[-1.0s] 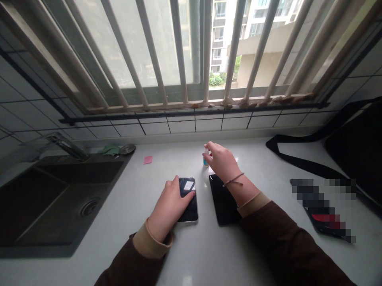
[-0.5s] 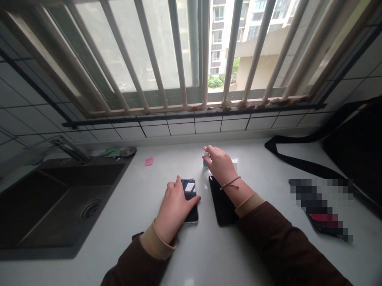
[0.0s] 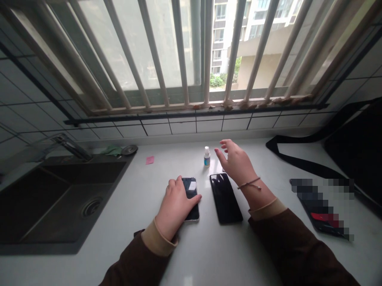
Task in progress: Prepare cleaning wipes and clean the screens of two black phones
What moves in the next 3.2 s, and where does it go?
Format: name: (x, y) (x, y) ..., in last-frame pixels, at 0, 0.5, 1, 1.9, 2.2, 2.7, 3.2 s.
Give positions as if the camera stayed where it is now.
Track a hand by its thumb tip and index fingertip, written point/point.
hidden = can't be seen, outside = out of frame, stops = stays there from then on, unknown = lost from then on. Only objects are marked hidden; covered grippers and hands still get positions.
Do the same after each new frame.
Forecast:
small gray cleaning wipe: (232, 163) (231, 163) (230, 164) (222, 164) stops
left hand: (197, 195)/(184, 179) (199, 195)/(187, 182) (198, 195)/(186, 178) (183, 176)/(169, 168) (197, 187)/(184, 173) (197, 193)/(187, 177) (198, 187)/(185, 176)
right hand: (217, 150)/(219, 145) (221, 167)/(223, 166) (215, 173)/(221, 168) (238, 157)/(245, 149) (219, 167)/(224, 156) (211, 180)/(214, 175) (209, 179)/(214, 171)

